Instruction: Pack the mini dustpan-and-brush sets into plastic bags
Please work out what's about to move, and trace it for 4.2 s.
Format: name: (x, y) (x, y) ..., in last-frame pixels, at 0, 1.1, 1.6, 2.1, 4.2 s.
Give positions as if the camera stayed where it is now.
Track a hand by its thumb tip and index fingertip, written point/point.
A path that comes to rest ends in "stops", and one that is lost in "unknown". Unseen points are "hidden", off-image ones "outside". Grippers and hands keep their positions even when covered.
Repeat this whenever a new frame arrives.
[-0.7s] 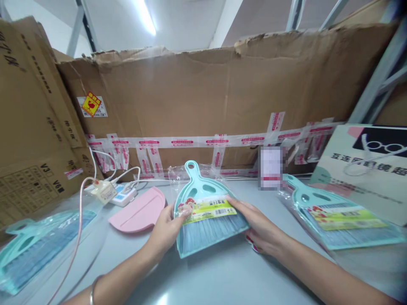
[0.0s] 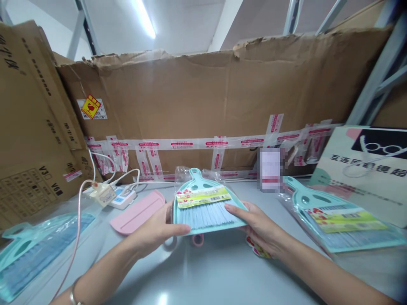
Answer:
bagged teal dustpan-and-brush set: (205, 206) (205, 190) (201, 186) (201, 192) (333, 214)
left hand: (193, 224)/(197, 200) (188, 220)/(188, 201) (179, 204)/(179, 209) (187, 206)/(170, 183) (179, 214)/(187, 211)
right hand: (225, 205)/(219, 201) (228, 200)/(234, 214) (224, 235)/(224, 190) (231, 202)/(228, 191) (352, 194)/(358, 198)

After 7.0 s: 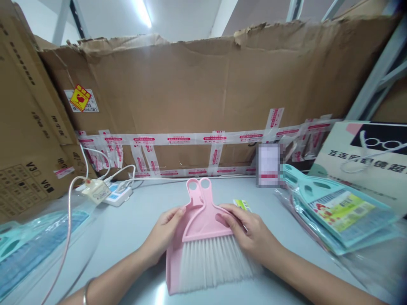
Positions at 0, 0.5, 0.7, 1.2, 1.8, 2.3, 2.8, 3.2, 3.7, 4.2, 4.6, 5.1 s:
pink dustpan: (178, 252) (213, 285) (184, 267) (253, 259) (261, 266) (261, 267) (260, 268) (255, 262) (258, 265) stops
pink brush with white bristles: (209, 235) (211, 228) (213, 235) (213, 242) (220, 251) (221, 255) (220, 257) (214, 249) (217, 251) stops
left hand: (186, 206)/(194, 205) (206, 232)/(208, 213) (203, 225)/(208, 214) (196, 221)/(202, 213) (203, 230)/(208, 213) (197, 240)/(211, 217) (195, 243)/(211, 219) (202, 213)/(203, 208) (211, 209)/(211, 217) stops
right hand: (224, 216)/(215, 211) (224, 207)/(221, 208) (221, 211)/(221, 206) (216, 214)/(205, 218) (218, 211)/(211, 217) (215, 216)/(212, 222) (214, 217)/(212, 224) (215, 211)/(210, 218) (215, 213)/(211, 221) (213, 214)/(214, 223) (215, 215)/(212, 221) (212, 218)/(215, 221)

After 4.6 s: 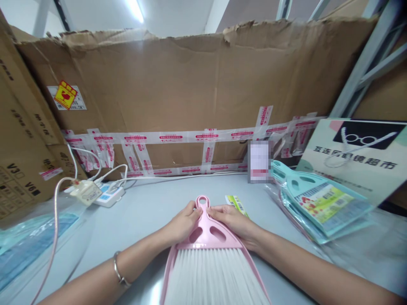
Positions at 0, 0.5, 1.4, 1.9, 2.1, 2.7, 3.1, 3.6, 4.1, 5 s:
pink dustpan: (247, 258) (247, 258) (245, 252) (250, 255) (249, 256) (245, 258) (244, 261) (223, 236) (224, 237) (226, 242)
pink brush with white bristles: (207, 247) (207, 248) (206, 241) (211, 243) (210, 244) (203, 233) (201, 235) (191, 231) (189, 234) (194, 237)
left hand: (203, 206)/(203, 212) (203, 208)/(203, 213) (205, 212)/(207, 207) (206, 214)/(214, 216) (206, 215)/(214, 218) (198, 204)/(201, 206) (195, 217)/(197, 220) (185, 208)/(189, 216) (185, 210)/(183, 222) (184, 211)/(177, 230)
right hand: (205, 212)/(203, 218) (202, 215)/(206, 218) (207, 214)/(198, 207) (209, 208)/(202, 213) (208, 209)/(202, 215) (209, 205)/(210, 222) (203, 209)/(206, 227) (234, 209)/(236, 193) (219, 191)/(221, 189) (188, 198)/(184, 201)

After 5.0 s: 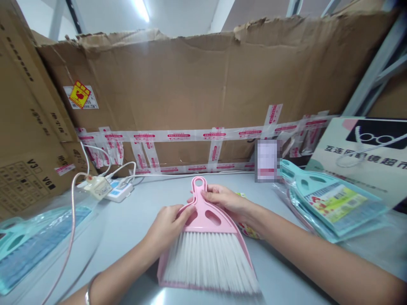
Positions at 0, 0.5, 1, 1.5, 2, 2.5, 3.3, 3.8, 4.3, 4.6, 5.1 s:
pink dustpan: (237, 237) (232, 245) (231, 245) (232, 246) (231, 248) (228, 251) (227, 255) (227, 257) (228, 257) (227, 256) (229, 250)
pink brush with white bristles: (204, 231) (201, 228) (201, 228) (200, 230) (198, 231) (191, 237) (190, 241) (189, 245) (190, 245) (190, 244) (193, 234)
left hand: (194, 206)/(187, 225) (188, 207)/(189, 206) (185, 206)/(185, 212) (185, 209)/(201, 197) (187, 210)/(203, 198) (191, 197)/(194, 195) (194, 200)/(194, 204) (193, 205)/(200, 197) (192, 205)/(198, 198) (192, 204)/(198, 198) (189, 203)/(195, 200)
right hand: (199, 194)/(194, 197) (199, 190)/(196, 191) (198, 197)/(192, 193) (197, 198)/(193, 195) (197, 200)/(194, 197) (193, 201)/(187, 199) (189, 208)/(186, 201) (190, 210)/(184, 201) (190, 209)/(184, 203) (190, 210)/(184, 204) (194, 200)/(189, 195)

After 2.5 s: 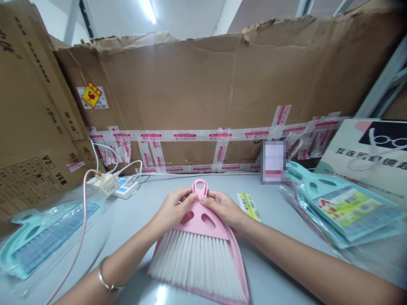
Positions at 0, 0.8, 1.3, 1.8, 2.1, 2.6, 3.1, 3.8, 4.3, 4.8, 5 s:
pink dustpan: (233, 249) (233, 253) (233, 255) (234, 255) (233, 254) (235, 249) (184, 223) (190, 228) (185, 244) (183, 251) (180, 252)
pink brush with white bristles: (196, 234) (196, 238) (196, 242) (196, 242) (196, 241) (199, 232) (200, 209) (202, 217) (199, 231) (201, 235) (201, 236)
left hand: (197, 196)/(200, 193) (200, 198)/(200, 202) (199, 203)/(206, 196) (198, 203)/(204, 197) (198, 202)/(204, 197) (195, 202)/(201, 199) (194, 196)/(195, 185) (183, 192)/(185, 186) (191, 194)/(195, 179) (195, 194)/(200, 195) (192, 194)/(194, 197)
right hand: (199, 199)/(193, 197) (196, 205)/(192, 199) (197, 208)/(190, 200) (196, 206)/(190, 201) (197, 208)/(190, 202) (201, 198)/(195, 194) (198, 204)/(203, 196) (201, 205)/(206, 206) (197, 214)/(205, 217) stops

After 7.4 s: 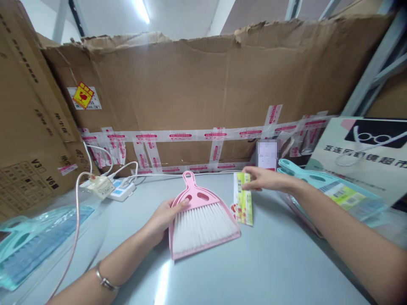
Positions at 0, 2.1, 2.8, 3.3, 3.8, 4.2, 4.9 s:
pink dustpan: (199, 220) (207, 198) (231, 195) (228, 213) (214, 209) (221, 195) (212, 207)
pink brush with white bristles: (196, 209) (200, 187) (222, 185) (217, 210) (203, 195) (214, 185) (208, 193)
yellow-green label card: (242, 199) (215, 200) (242, 190) (235, 207) (223, 215) (231, 203) (215, 203)
clear plastic bag: hidden (42, 172) (177, 212) (182, 194) (195, 179) (201, 171) (205, 186)
left hand: (192, 199)/(194, 206) (8, 183)/(20, 171) (205, 209)/(193, 198) (189, 212)/(192, 215) (209, 221)/(218, 204) (203, 199)/(196, 189) (202, 201)/(202, 203)
right hand: (240, 189)/(243, 182) (216, 193)/(213, 187) (239, 188)/(236, 180) (231, 202)/(224, 197) (223, 209)/(217, 200) (228, 202)/(225, 190) (229, 202)/(221, 198)

